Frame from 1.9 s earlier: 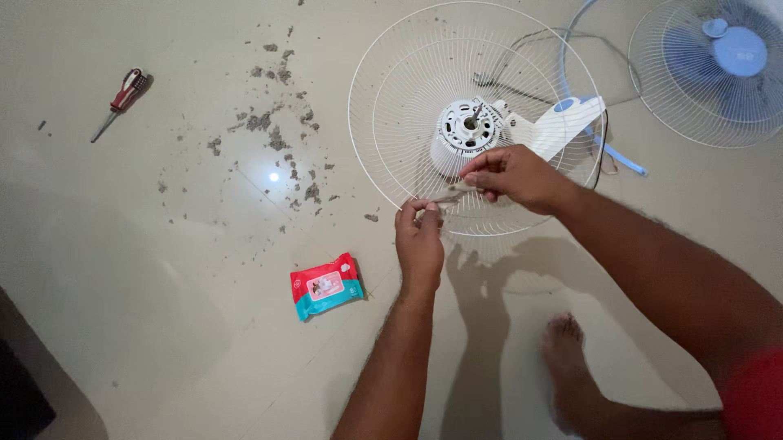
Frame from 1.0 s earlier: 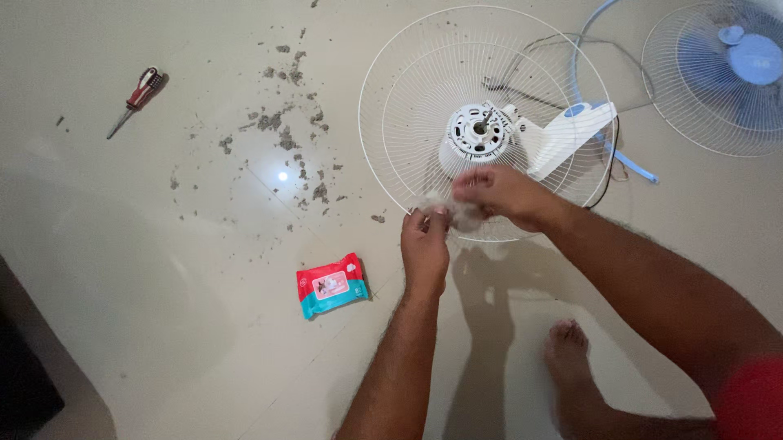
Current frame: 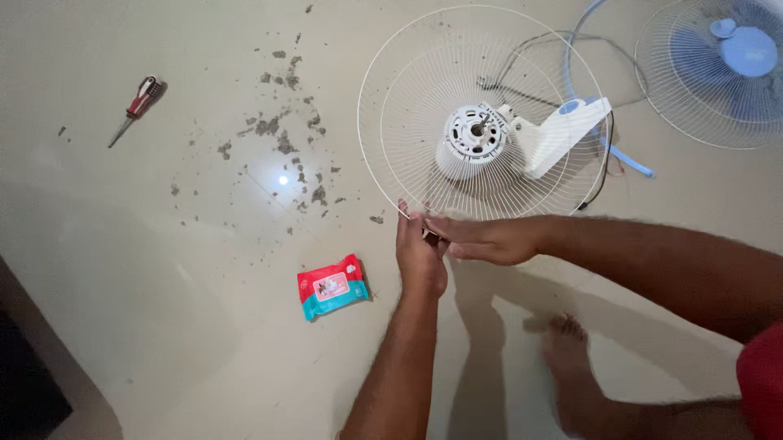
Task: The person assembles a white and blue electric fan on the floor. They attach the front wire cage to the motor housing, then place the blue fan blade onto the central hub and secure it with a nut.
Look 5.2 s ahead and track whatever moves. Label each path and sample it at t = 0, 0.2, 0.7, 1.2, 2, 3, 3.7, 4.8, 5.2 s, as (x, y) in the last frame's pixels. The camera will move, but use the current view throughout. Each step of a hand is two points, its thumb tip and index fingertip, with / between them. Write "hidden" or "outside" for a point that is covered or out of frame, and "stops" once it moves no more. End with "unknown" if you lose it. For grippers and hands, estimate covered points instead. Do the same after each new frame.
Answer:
white fan body with wire rear guard: (476, 133) (480, 138) (476, 137) (465, 126) (441, 140) (451, 130) stops
dirty white wet wipe: (429, 229) (439, 195) (446, 232) (486, 193) (440, 234) (461, 160) (482, 193) (466, 175) (435, 210)
left hand: (413, 217)/(411, 204) (418, 219)/(406, 204) (415, 221)/(401, 207) (425, 215)/(403, 206) (412, 227)/(412, 222) (426, 221)/(378, 204) (424, 222)/(374, 203) (432, 208)/(378, 202) (414, 203)/(371, 200)
right hand: (453, 254)/(430, 219) (459, 237)/(433, 197) (496, 284)/(462, 239) (499, 187)/(486, 189) (471, 246)/(435, 237) (487, 155)/(470, 157) (495, 173)/(472, 176) (476, 172)/(456, 165) (451, 228)/(430, 228)

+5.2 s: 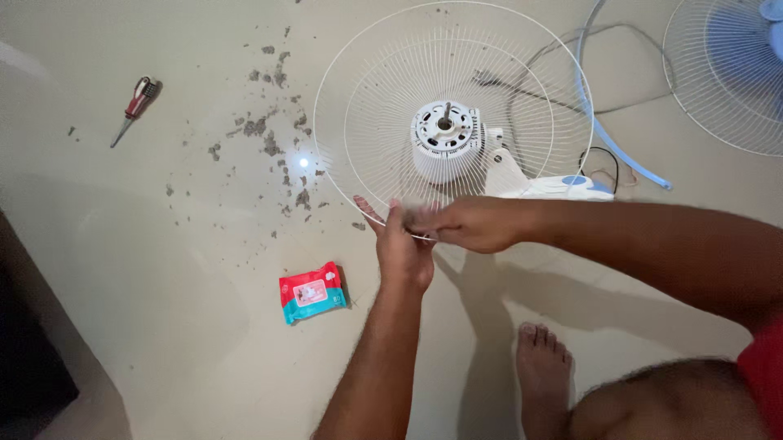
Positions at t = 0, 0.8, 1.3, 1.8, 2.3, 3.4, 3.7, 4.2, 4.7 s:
white fan body with wire rear guard: (445, 128) (447, 130) (449, 127) (453, 134) (458, 130) (480, 126) (478, 124) (483, 123) (479, 129)
dirty white wet wipe: (420, 218) (431, 213) (431, 142) (414, 219) (410, 227) (494, 184) (469, 164) (454, 153) (454, 213)
left hand: (401, 208)/(362, 202) (383, 198)/(352, 191) (375, 187)/(340, 179) (363, 196)/(359, 182) (372, 190)/(365, 178) (422, 202)/(403, 187) (421, 205)/(401, 189) (426, 203)/(407, 190) (409, 196)/(406, 181)
right hand: (434, 238)/(416, 235) (460, 217)/(432, 223) (429, 159)/(424, 150) (423, 205)/(397, 204) (432, 242)/(409, 230) (487, 156)/(487, 156) (509, 129)/(487, 145) (459, 181)/(454, 144) (477, 186)/(462, 191)

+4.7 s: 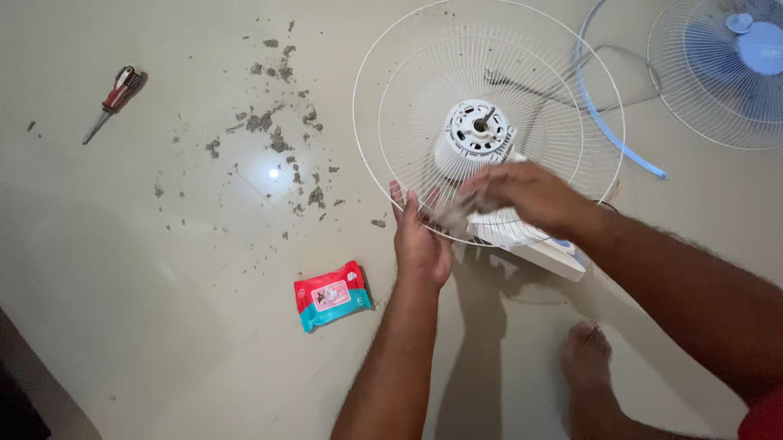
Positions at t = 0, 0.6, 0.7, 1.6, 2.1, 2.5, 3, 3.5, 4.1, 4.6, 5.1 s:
dirty white wet wipe: (458, 211) (473, 157) (449, 188) (443, 213) (483, 136) (466, 215) (451, 179) (468, 180) (452, 215) (441, 213) (508, 127)
left hand: (410, 196)/(402, 182) (402, 183)/(389, 172) (402, 182)/(386, 168) (416, 201)/(402, 187) (437, 207)/(415, 191) (407, 201)/(392, 188) (430, 207)/(408, 195) (414, 202)/(395, 193) (403, 199)/(407, 188) (412, 200)/(404, 190) (437, 213)/(419, 201)
right hand: (482, 184)/(464, 190) (463, 203)/(449, 183) (464, 231)/(436, 214) (473, 235)/(444, 228) (475, 179)/(465, 165) (492, 182)/(467, 195) (463, 188)/(450, 161) (494, 169)/(471, 165) (502, 187)/(471, 180) (462, 235)/(442, 233) (532, 123)/(513, 113)

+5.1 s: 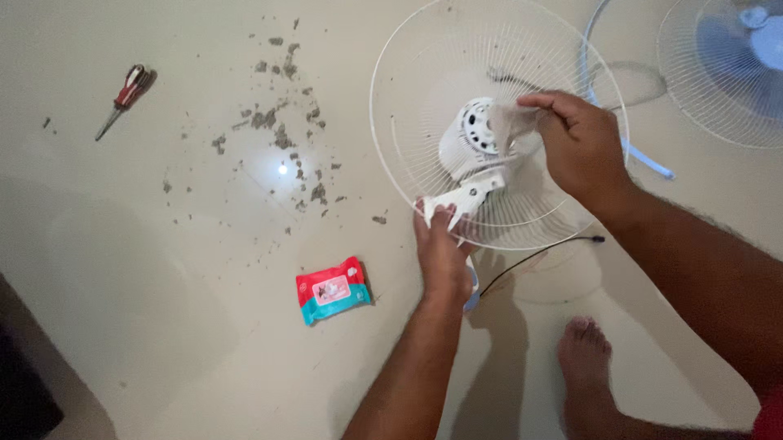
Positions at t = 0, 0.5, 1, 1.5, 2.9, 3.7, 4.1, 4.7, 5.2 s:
white fan body with wire rear guard: (485, 130) (488, 132) (488, 133) (486, 139) (488, 142) (478, 141) (473, 141) stops
dirty white wet wipe: (514, 127) (468, 162) (446, 229) (457, 168) (454, 237) (448, 203) (475, 215) (452, 243) (435, 238)
left hand: (440, 213)/(422, 201) (438, 216)/(426, 202) (418, 204)/(420, 192) (426, 211)/(407, 200) (424, 216)/(438, 205) (416, 221)/(441, 207) (407, 224)/(417, 207) (393, 230)/(405, 211) (394, 224)/(428, 204)
right hand: (538, 124)/(519, 113) (486, 163)/(482, 148) (462, 239)/(440, 228) (474, 208)/(452, 175) (467, 230)/(439, 215) (473, 202)/(453, 192) (505, 187)/(478, 186) (470, 230)/(436, 237) (466, 248)/(431, 246)

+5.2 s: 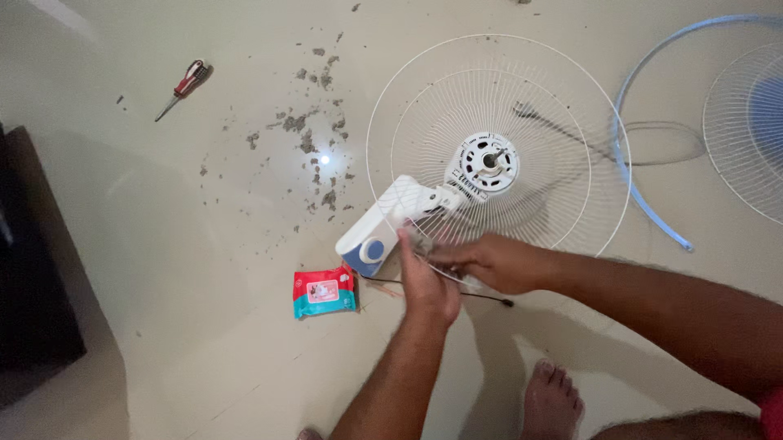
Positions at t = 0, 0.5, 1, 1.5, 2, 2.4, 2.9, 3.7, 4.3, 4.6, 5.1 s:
white fan body with wire rear guard: (488, 164) (481, 160) (480, 165) (482, 150) (484, 154) (480, 157) (456, 169) (441, 161) (493, 162) stops
dirty white wet wipe: (434, 252) (461, 217) (436, 209) (456, 183) (436, 225) (435, 241) (421, 226) hidden hidden (482, 174) (462, 216)
left hand: (400, 232)/(438, 217) (412, 236)/(416, 220) (406, 233)/(416, 220) (419, 232)/(442, 220) (409, 215)/(445, 213) (422, 228)/(422, 212) (397, 235)/(399, 217) (387, 226)/(375, 215) (405, 222)/(433, 203) (423, 233)/(423, 224) (410, 236)/(434, 219)
right hand: (462, 267)/(430, 259) (486, 199)/(490, 178) (438, 255)/(431, 213) (472, 211)/(469, 176) (473, 224)/(451, 218) (460, 257)/(437, 242) (433, 255)/(417, 226) (438, 238)/(426, 227) (480, 275)/(452, 258) (484, 208)/(474, 169) (479, 209)/(453, 203)

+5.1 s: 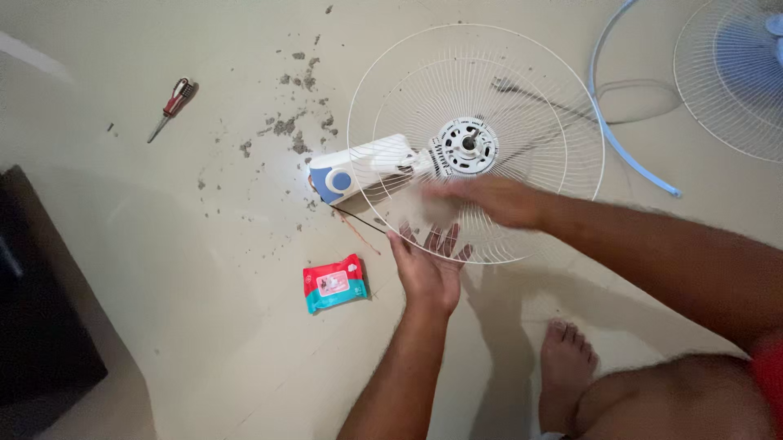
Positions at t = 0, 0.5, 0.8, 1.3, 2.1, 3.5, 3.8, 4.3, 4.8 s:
white fan body with wire rear guard: (466, 147) (456, 139) (451, 139) (460, 134) (458, 141) (464, 147) (467, 147) (469, 153) (460, 155)
dirty white wet wipe: (437, 205) (415, 238) (450, 176) (431, 166) (442, 172) (442, 185) (447, 239) (454, 233) (437, 253)
left hand: (390, 231)/(415, 212) (387, 234)/(418, 211) (417, 215)/(420, 199) (408, 214)/(395, 198) (422, 210)/(387, 199) (422, 216)/(402, 203) (408, 208)/(390, 203) (414, 201)/(401, 195) (406, 230)/(420, 231)
right hand: (450, 196)/(428, 194) (443, 214)/(418, 221) (457, 214)/(447, 170) (463, 187)/(444, 166) (448, 214)/(440, 171) (458, 234)/(443, 195) (495, 221)/(459, 240) (471, 279)/(446, 232) (456, 276)/(423, 255)

